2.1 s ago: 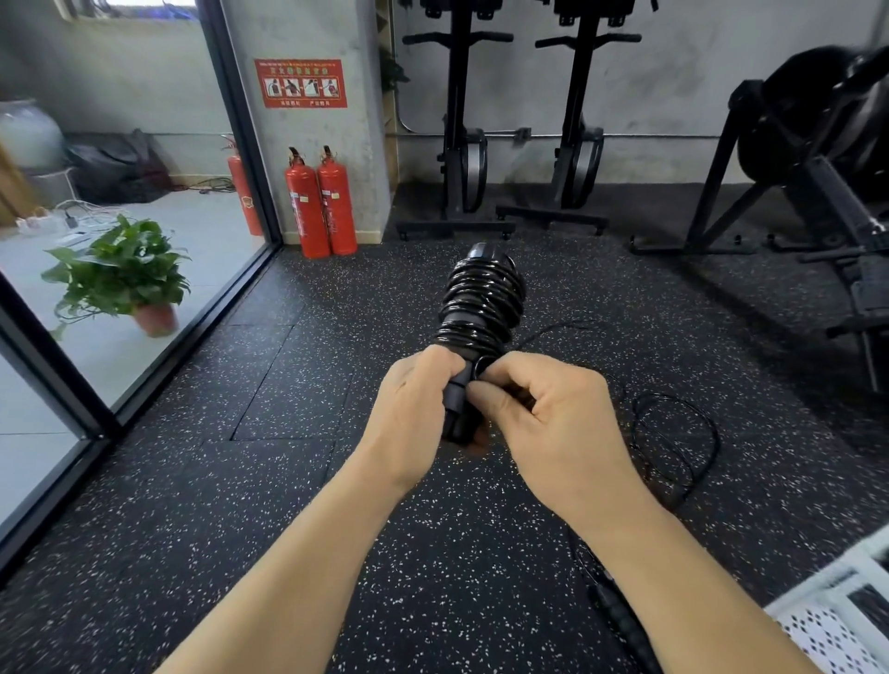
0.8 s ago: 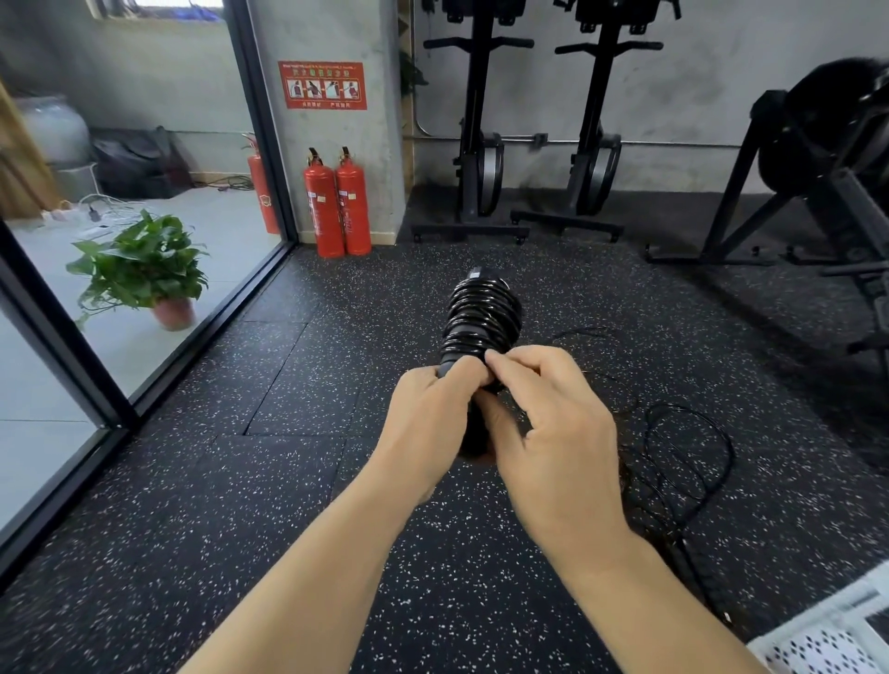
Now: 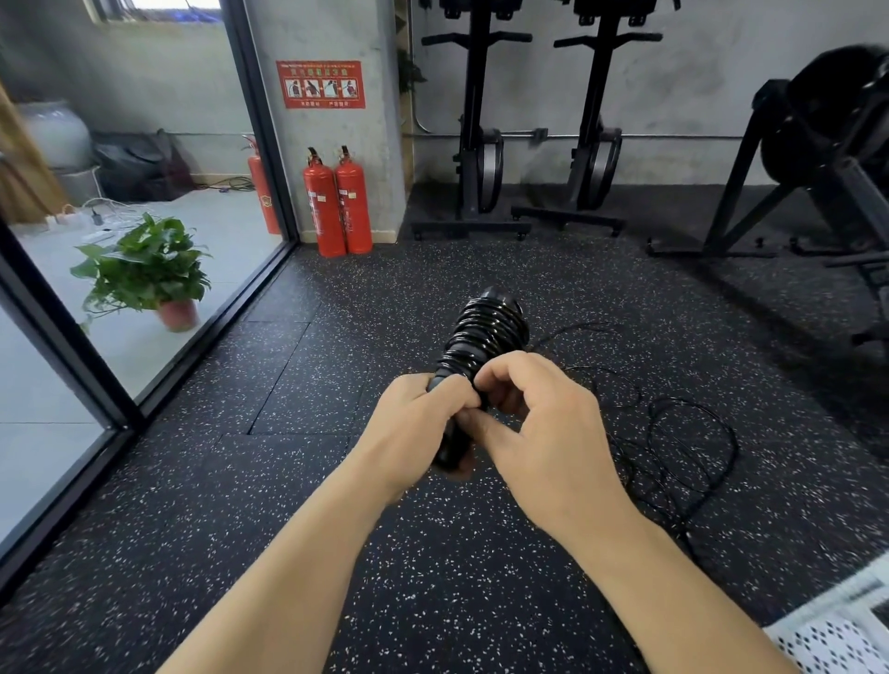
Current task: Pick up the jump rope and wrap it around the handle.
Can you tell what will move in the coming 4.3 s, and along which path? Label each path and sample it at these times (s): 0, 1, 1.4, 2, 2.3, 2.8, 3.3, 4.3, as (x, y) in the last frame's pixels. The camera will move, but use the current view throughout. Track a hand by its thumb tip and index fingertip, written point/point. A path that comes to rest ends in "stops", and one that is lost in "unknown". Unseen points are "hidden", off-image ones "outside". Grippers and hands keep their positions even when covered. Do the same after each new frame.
black jump rope with foam handles: (474, 361) (484, 365) (496, 373) (489, 385) (490, 393) (492, 385) (525, 372) (787, 525)
left hand: (475, 402)/(476, 418) (485, 383)/(486, 416) (497, 382)/(502, 423) (484, 378)/(504, 427) (489, 377)/(507, 431) (492, 373)/(502, 413) (534, 411)/(493, 341) (784, 515)/(779, 530)
right hand: (460, 411)/(473, 392) (489, 383)/(486, 394) (496, 393)/(512, 401) (503, 383)/(516, 385) (509, 381)/(511, 387) (508, 361)/(515, 363) (522, 361)/(512, 378) (798, 503)/(782, 509)

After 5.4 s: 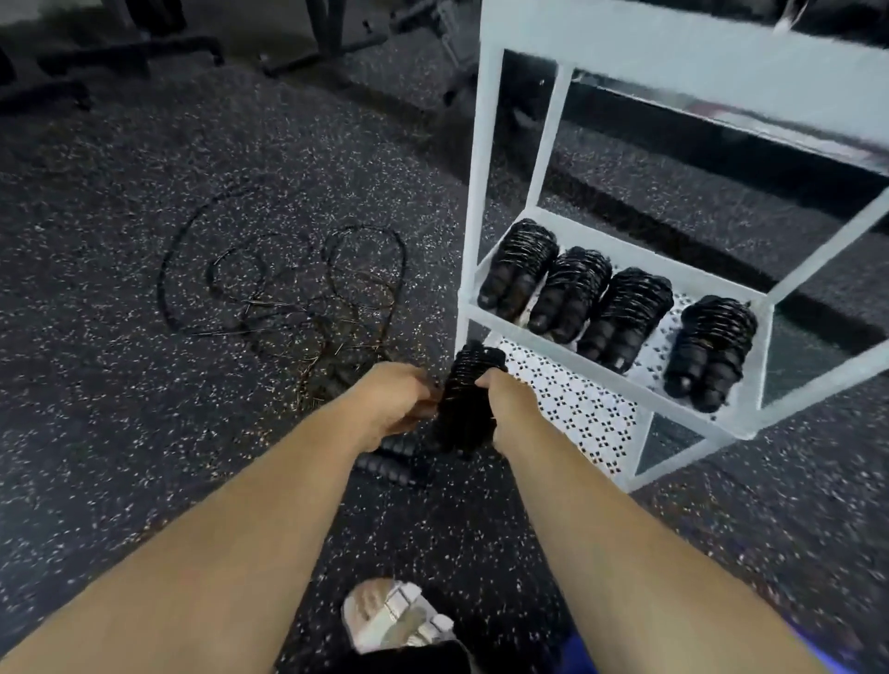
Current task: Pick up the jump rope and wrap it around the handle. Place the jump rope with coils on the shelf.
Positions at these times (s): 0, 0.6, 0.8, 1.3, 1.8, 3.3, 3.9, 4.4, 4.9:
black jump rope with foam handles: (468, 396) (497, 380) (493, 367) (488, 366) stops
black jump rope with foam handles: (392, 461) (392, 461) (392, 461) (392, 461) (392, 461) (325, 447) (103, 428) outside outside
left hand: (424, 394)/(441, 385) (443, 402)/(448, 381) (440, 402)/(445, 383) (430, 403)/(434, 386) (391, 405)/(399, 382) (236, 477)/(243, 451) (101, 459)/(124, 440) outside outside
right hand: (475, 383)/(481, 389) (503, 369)/(505, 375) (502, 362)/(503, 367) (499, 362)/(495, 366) (468, 393)/(468, 398) (312, 473)/(343, 449) (65, 429)/(115, 429) outside outside

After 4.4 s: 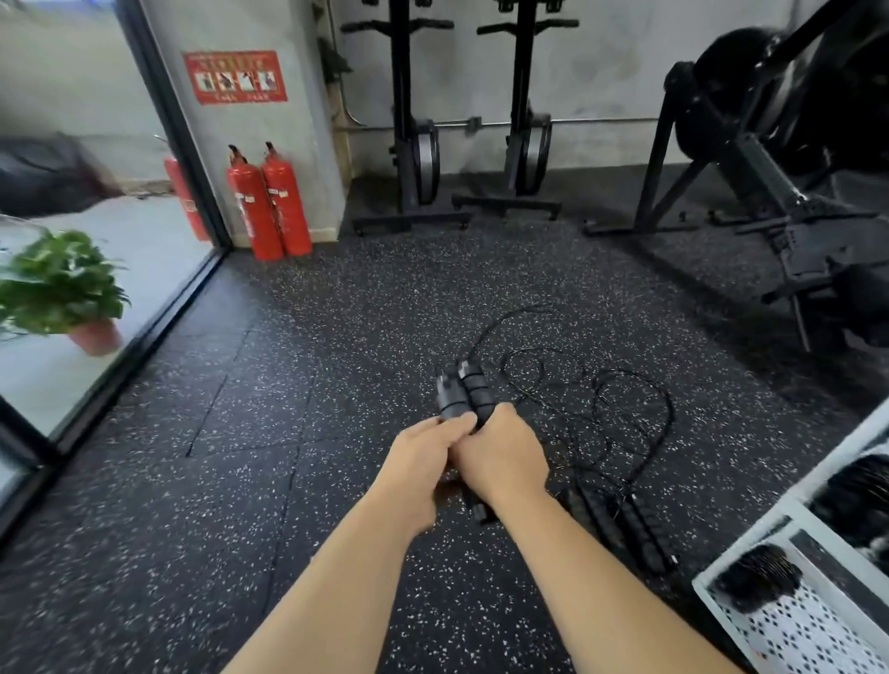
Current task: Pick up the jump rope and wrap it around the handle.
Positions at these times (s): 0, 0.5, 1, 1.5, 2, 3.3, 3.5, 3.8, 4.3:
black jump rope with foam handles: (468, 431) (424, 404) (391, 409) (266, 414) (288, 351) (279, 443) (295, 442) (300, 424) (359, 417)
left hand: (478, 426)/(480, 432) (424, 380)/(436, 389) (436, 390)/(434, 393) (297, 425)/(296, 384) (337, 326)/(326, 329) (341, 436)/(329, 423) (349, 440)/(333, 422) (340, 431)/(328, 412) (377, 442)/(363, 411)
right hand: (451, 398)/(482, 422) (393, 416)/(433, 410) (359, 434)/(368, 410) (405, 410)/(410, 374) (423, 427)/(407, 429) (449, 170)/(405, 189) (467, 211)/(427, 221) (517, 284)/(502, 293) (453, 364)/(430, 374)

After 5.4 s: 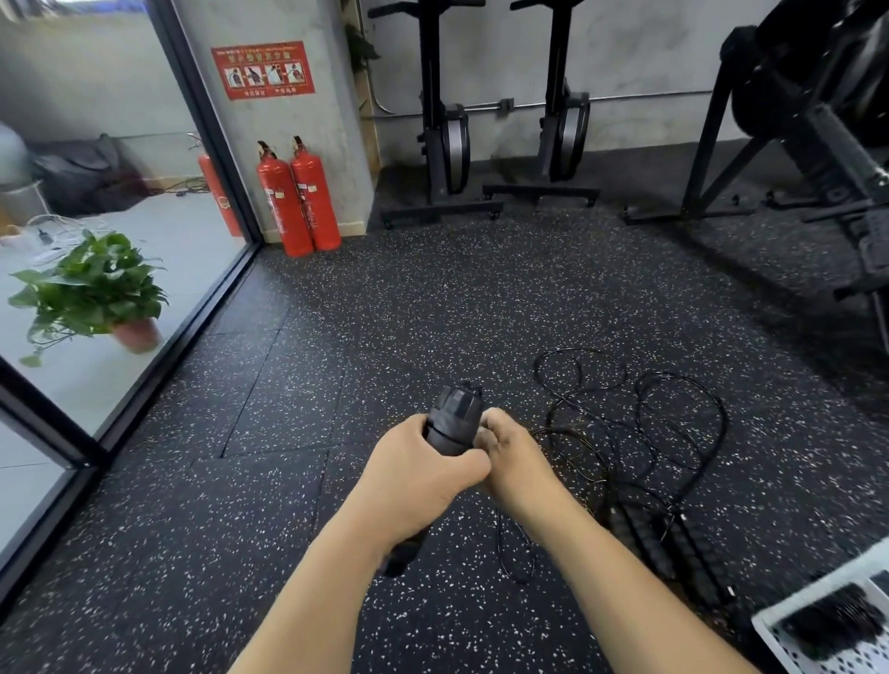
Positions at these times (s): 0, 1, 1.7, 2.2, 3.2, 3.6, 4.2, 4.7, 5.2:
black jump rope with foam handles: (436, 466) (481, 473) (435, 469) (417, 470) (464, 463) (443, 441) (437, 470) (424, 459) (426, 444)
left hand: (485, 456)/(456, 453) (551, 444)/(507, 439) (497, 478)/(461, 449) (427, 468)/(414, 456) (485, 498)/(457, 462) (462, 456)/(437, 432) (487, 501)/(461, 451) (464, 469)/(444, 439) (444, 460)/(417, 435)
right hand: (472, 436)/(458, 443) (483, 438)/(472, 445) (545, 412)/(584, 463) (508, 435)/(561, 481) (491, 458)/(487, 481) (453, 448)/(467, 488) (460, 440)/(468, 476) (460, 424)/(473, 479) (484, 455)/(549, 498)

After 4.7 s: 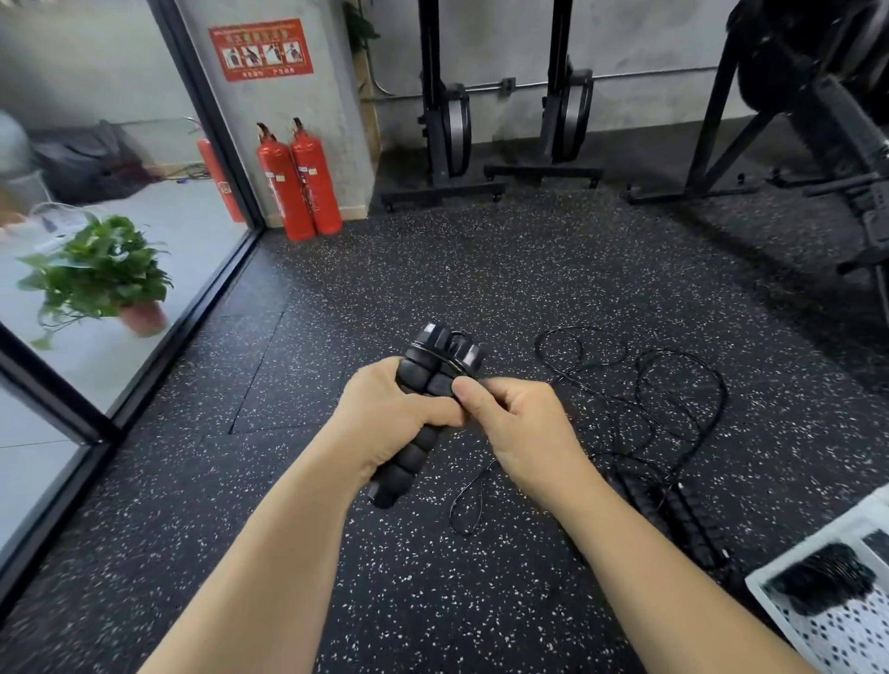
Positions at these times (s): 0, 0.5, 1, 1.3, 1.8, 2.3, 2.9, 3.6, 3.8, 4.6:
black jump rope with foam handles: (424, 410) (425, 390) (535, 466) (532, 457) (476, 412) (415, 390) (425, 392) (527, 458) (528, 453) (471, 381)
left hand: (462, 419)/(443, 392) (443, 412)/(417, 389) (525, 468)/(513, 450) (521, 496)/(520, 449) (513, 436)/(494, 415) (449, 402)/(428, 383) (442, 412)/(409, 404) (495, 474)/(499, 443) (494, 475)/(495, 448) (487, 428)/(467, 398)
right hand: (458, 376)/(471, 428) (479, 395)/(539, 427) (504, 347)/(587, 387) (502, 370)/(557, 408) (520, 388)/(519, 399) (536, 343)/(567, 401) (474, 339)/(549, 382) (495, 346)/(573, 388) (500, 338)/(553, 388) (516, 377)/(519, 411)

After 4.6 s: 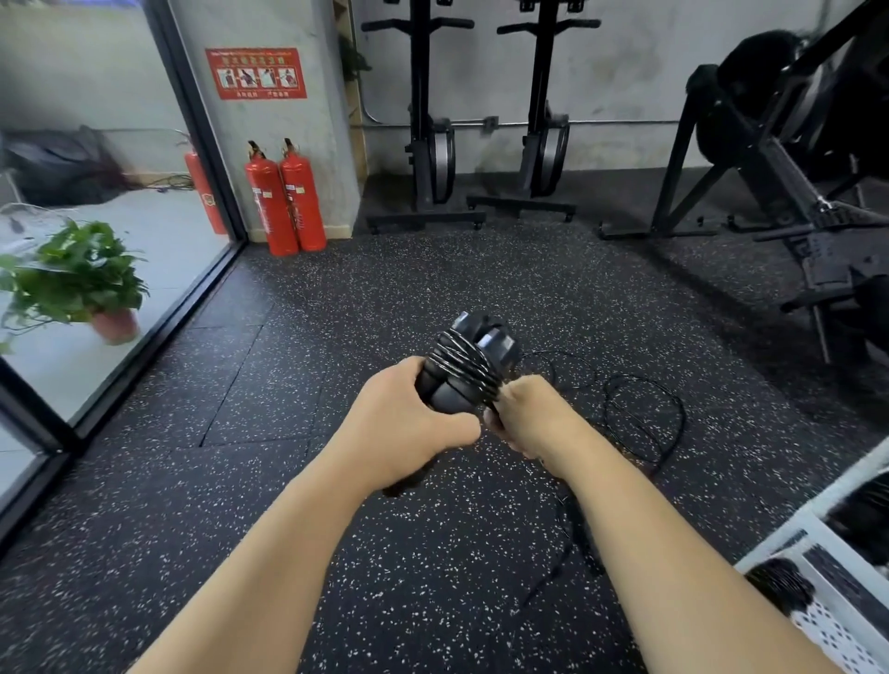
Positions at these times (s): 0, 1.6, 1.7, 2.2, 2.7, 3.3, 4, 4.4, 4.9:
black jump rope with foam handles: (453, 389) (503, 442) (520, 457) (530, 461) (473, 393) (416, 369) (427, 372) (483, 414) (528, 463)
left hand: (466, 431)/(449, 403) (474, 453)/(482, 409) (492, 463)/(500, 428) (492, 480)/(493, 450) (467, 444)/(455, 405) (432, 414)/(420, 390) (443, 412)/(407, 399) (466, 411)/(458, 394) (488, 462)/(498, 439)
right hand: (493, 389)/(495, 419) (487, 340)/(555, 384) (488, 342)/(561, 386) (498, 358)/(532, 407) (508, 416)/(520, 419) (489, 369)/(515, 410) (487, 374)/(499, 417) (491, 356)/(527, 396) (463, 354)/(548, 404)

